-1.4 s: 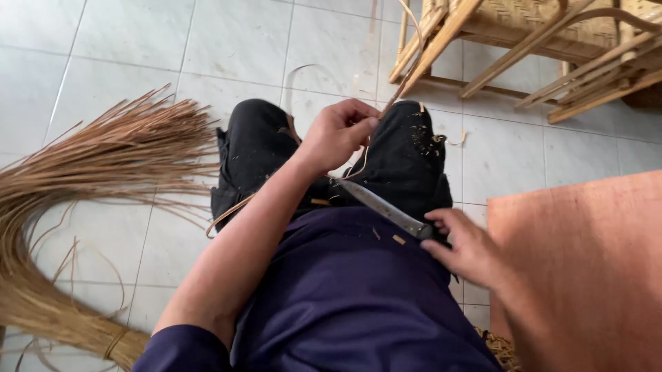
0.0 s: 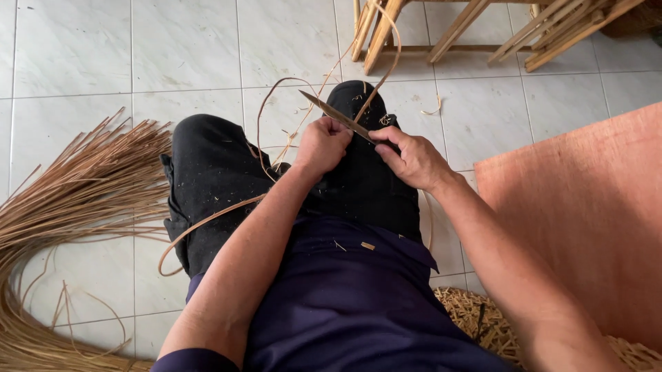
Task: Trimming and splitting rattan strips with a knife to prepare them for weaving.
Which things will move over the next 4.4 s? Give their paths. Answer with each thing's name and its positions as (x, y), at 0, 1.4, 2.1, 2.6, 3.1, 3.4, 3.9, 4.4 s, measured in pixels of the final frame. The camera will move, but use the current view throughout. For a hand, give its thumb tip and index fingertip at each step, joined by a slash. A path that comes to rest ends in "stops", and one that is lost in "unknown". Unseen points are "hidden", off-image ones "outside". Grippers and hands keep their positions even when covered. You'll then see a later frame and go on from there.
black-handled knife: (352, 125) (356, 130) (359, 127) (356, 130) (352, 136) (359, 134) (359, 135) (359, 141)
long thin rattan strip: (343, 132) (357, 139) (345, 169) (354, 151) (348, 166) (346, 175) (347, 166) (344, 178)
left hand: (350, 135)/(347, 137) (358, 147)/(357, 143) (344, 180)/(347, 172) (354, 160)/(358, 155) (345, 178)/(349, 170) (343, 187)/(349, 178) (347, 175)/(351, 168) (341, 188)/(347, 182)
right hand: (379, 150)/(372, 135) (389, 155)/(380, 141) (386, 152)/(378, 137) (388, 152)/(378, 140) (384, 159)/(375, 145) (386, 157)/(378, 143) (388, 159)/(380, 146) (388, 163)/(378, 149)

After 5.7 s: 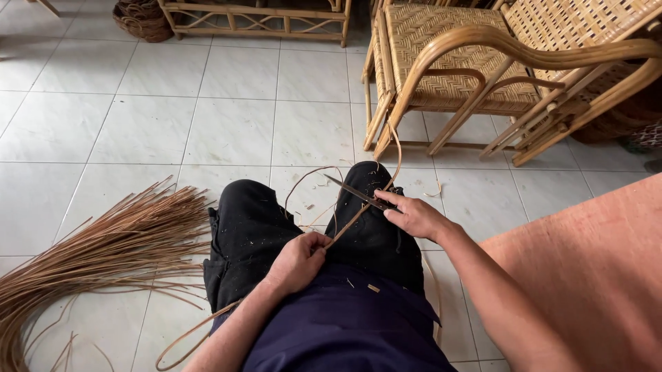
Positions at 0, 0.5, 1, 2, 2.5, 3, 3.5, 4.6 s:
black-handled knife: (365, 197) (398, 195) (432, 184) (384, 272) stops
long thin rattan strip: (327, 247) (325, 245) (282, 266) (336, 234) (341, 222) (330, 231) (327, 232) (334, 241)
left hand: (324, 256)/(329, 250) (321, 255)/(329, 249) (272, 276)/(284, 267) (323, 242)/(328, 238) (328, 221)/(330, 216) (335, 244)/(324, 225) (329, 242)/(326, 230) (320, 251)/(313, 246)
right hand: (388, 214)/(376, 194) (405, 195)/(393, 187) (436, 180)/(436, 182) (346, 237)/(338, 228) (361, 227)/(351, 234) (344, 241)/(338, 248) (335, 243)/(332, 256) (359, 243)/(346, 254)

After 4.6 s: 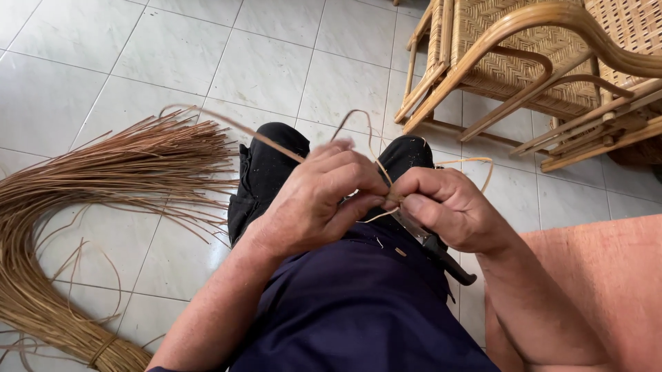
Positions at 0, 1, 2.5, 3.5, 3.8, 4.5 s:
long thin rattan strip: (392, 197) (398, 192) (398, 185) (384, 188) (377, 181) (381, 191)
left hand: (380, 203)/(376, 196) (394, 195)/(396, 180) (390, 191)/(397, 182) (383, 189)/(383, 180) (375, 188)/(368, 192) (375, 196)/(375, 197)
right hand: (412, 205)/(396, 214) (411, 199)/(401, 214) (409, 189)/(405, 181) (392, 197)/(381, 204) (383, 198)/(375, 205) (392, 204)/(383, 212)

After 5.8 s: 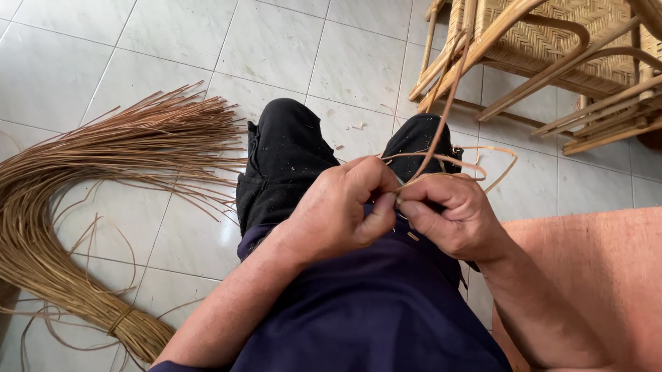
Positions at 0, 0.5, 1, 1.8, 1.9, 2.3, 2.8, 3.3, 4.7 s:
long thin rattan strip: (399, 193) (402, 195) (416, 184) (418, 168) (420, 172) (426, 155) (414, 164) (426, 173) (423, 154)
left hand: (393, 200)/(385, 197) (397, 206)/(389, 203) (403, 200)/(400, 194) (408, 165)/(410, 170) (412, 168)/(411, 172) (430, 155)/(426, 159) (373, 120)/(387, 129) (432, 179)/(429, 163) (442, 166)/(430, 163)
right hand: (403, 205)/(401, 213) (406, 206)/(400, 214) (429, 187)/(421, 200) (435, 183)/(427, 185) (437, 183)/(428, 186) (434, 157)/(433, 175) (456, 169)/(453, 189) (452, 177)/(450, 195) (438, 173)/(412, 177)

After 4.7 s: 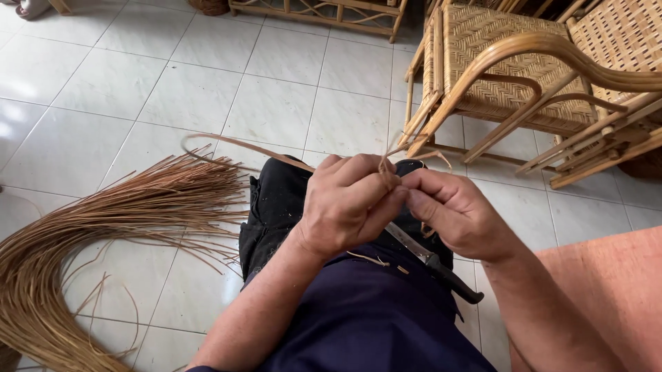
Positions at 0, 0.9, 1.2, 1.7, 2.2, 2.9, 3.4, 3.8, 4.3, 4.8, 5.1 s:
long thin rattan strip: (393, 180) (381, 189) (370, 186) (305, 143) (382, 194) (379, 215) (385, 226) (384, 211) (359, 216) (353, 214) (353, 218)
left hand: (407, 187)/(397, 186) (392, 161)/(362, 160) (314, 193)/(314, 185) (138, 129)/(131, 129) (361, 218)/(358, 162) (375, 217)/(368, 212) (379, 225)/(383, 220) (373, 212)/(375, 201) (352, 236)/(355, 231) (352, 222)/(347, 228) (351, 232)/(346, 233)
right hand: (409, 196)/(388, 201) (412, 206)/(396, 209) (449, 194)/(432, 199) (447, 179)/(443, 184) (415, 204)/(409, 210) (396, 223)/(397, 239) (405, 235)/(399, 247) (401, 228)/(389, 230) (376, 241)/(372, 239) (360, 223)/(358, 230) (360, 224)/(360, 234)

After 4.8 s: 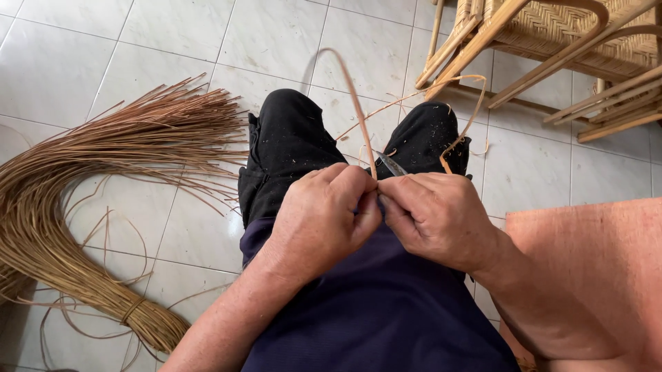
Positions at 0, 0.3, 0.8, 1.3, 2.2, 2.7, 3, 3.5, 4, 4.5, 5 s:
long thin rattan strip: (374, 180) (374, 184) (376, 188) (387, 178) (478, 155) (476, 99) (425, 131) (305, 200) (305, 207) stops
left hand: (373, 189)/(366, 196) (370, 200)/(364, 201) (367, 202)/(361, 203) (392, 199)/(378, 197) (459, 157)/(461, 146) (462, 101)/(436, 119) (409, 146)/(406, 157) (397, 190)/(392, 187) (392, 200)/(387, 198) (390, 201)/(380, 202) (391, 204)/(380, 204)
right hand: (383, 192)/(379, 199) (382, 193)/(381, 204) (385, 194)/(386, 206) (401, 196)/(396, 207) (493, 167)/(475, 172) (495, 112)/(489, 109) (430, 129)/(427, 102) (408, 181)/(420, 191) (398, 185)/(419, 201) (395, 186)/(413, 201) (398, 189)/(412, 202)

